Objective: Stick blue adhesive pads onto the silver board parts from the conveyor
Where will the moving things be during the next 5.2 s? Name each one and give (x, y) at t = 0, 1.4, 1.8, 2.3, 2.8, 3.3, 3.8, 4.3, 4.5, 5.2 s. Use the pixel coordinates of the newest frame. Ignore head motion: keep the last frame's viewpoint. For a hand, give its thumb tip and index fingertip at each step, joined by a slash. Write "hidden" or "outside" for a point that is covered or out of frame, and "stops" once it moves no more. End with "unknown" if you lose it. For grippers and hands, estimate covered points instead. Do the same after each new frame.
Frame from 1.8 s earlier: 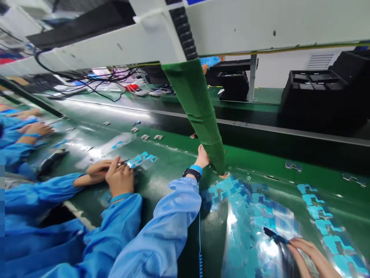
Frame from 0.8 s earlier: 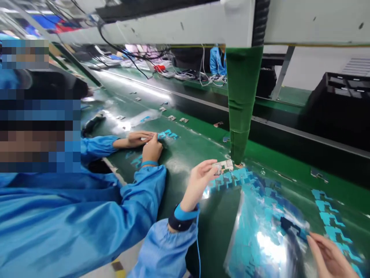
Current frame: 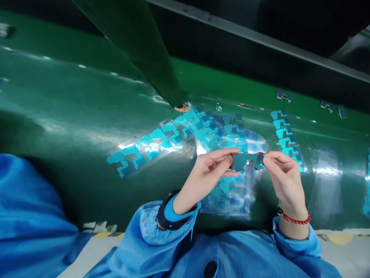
left hand: (236, 158)/(241, 150) (236, 166)/(242, 151) (234, 166)/(240, 151) (234, 167)/(240, 151) (234, 167)/(240, 151) (234, 167)/(240, 152) (234, 168)/(240, 151) (233, 170)/(240, 151) (234, 169)/(241, 151) (238, 168)/(241, 151)

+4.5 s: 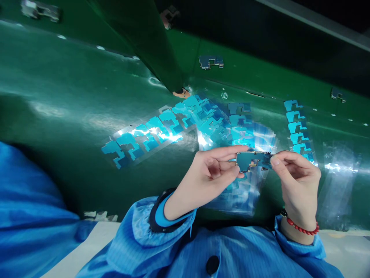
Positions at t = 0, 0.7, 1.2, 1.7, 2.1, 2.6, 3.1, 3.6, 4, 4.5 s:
silver board part: (253, 161) (254, 162) (253, 162) (253, 162) (254, 162) (260, 162) (261, 170) (257, 173) (296, 90) (311, 85)
blue adhesive pad: (253, 159) (254, 159) (253, 159) (253, 159) (254, 159) (260, 159) (262, 164) (258, 167) (297, 88) (312, 83)
left hand: (240, 169)/(249, 149) (245, 168)/(249, 148) (247, 167)/(249, 149) (245, 166)/(248, 148) (246, 167)/(247, 149) (244, 163)/(247, 148) (243, 156)/(243, 144) (239, 155)/(240, 134) (225, 152)/(233, 141) (222, 153)/(230, 144)
right hand: (270, 160)/(272, 159) (271, 160)/(272, 160) (270, 160)/(272, 160) (270, 160)/(272, 161) (271, 161)/(273, 162) (278, 155)/(277, 156) (262, 170)/(258, 166) (262, 165)/(257, 167) (299, 102)/(294, 107) (296, 93)/(297, 93)

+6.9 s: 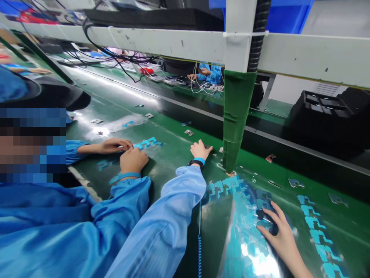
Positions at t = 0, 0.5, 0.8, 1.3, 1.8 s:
silver board part: hidden hidden hidden (231, 188) (267, 227)
silver board part: (208, 148) (200, 162) stops
blue adhesive pad: (266, 218) (266, 218) (266, 218) (266, 218) (264, 210)
right hand: (262, 223)/(263, 212) (265, 224)/(264, 214) (266, 224)/(264, 215) (279, 223)/(277, 217) (275, 225)/(270, 220)

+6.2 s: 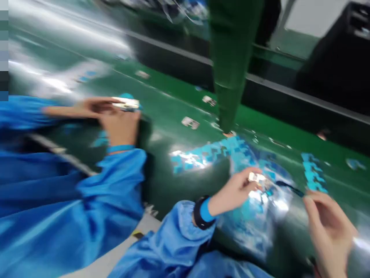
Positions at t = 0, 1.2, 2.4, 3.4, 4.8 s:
silver board part: (259, 181) (268, 191) stops
blue adhesive pad: (288, 187) (268, 189) stops
left hand: (261, 189)/(265, 174) (259, 196)/(272, 181) (261, 199)/(272, 182) unknown
right hand: (311, 206)/(312, 208) (282, 194)/(281, 197) (281, 195)/(281, 195) stops

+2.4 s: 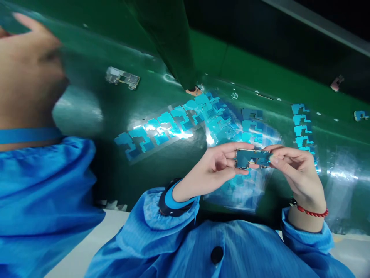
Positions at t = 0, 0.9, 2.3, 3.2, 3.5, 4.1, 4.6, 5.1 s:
right hand: (269, 160)/(270, 162) (270, 160)/(270, 160) (269, 159)/(270, 160) (269, 160)/(269, 160) (268, 160)/(269, 159) (268, 160)/(271, 160) (271, 158)/(273, 159) (269, 163)/(269, 153)

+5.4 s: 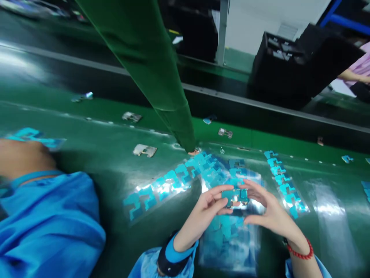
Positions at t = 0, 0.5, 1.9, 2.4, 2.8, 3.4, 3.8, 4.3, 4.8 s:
silver board part: (235, 198) (231, 206) (283, 150) stops
blue adhesive pad: (235, 195) (230, 207) (283, 149) stops
silver board part: (225, 133) (225, 133) (238, 135) (227, 180) (195, 179) (227, 205) (224, 205) (229, 209) (231, 211)
left hand: (233, 197)/(235, 187) (229, 196)/(230, 183) (219, 186)/(221, 180) (219, 184)/(224, 178) (200, 177)/(193, 167) (228, 193)/(233, 196) (232, 197)/(233, 199) (237, 203)/(240, 205) (236, 203)/(240, 207)
right hand: (244, 218)/(242, 184) (239, 210)/(238, 191) (241, 139)/(242, 134) (236, 180)/(235, 170) (233, 226)/(233, 193) (239, 222)/(237, 205) (230, 235)/(226, 211) (240, 205)/(235, 200) (259, 186)/(254, 188)

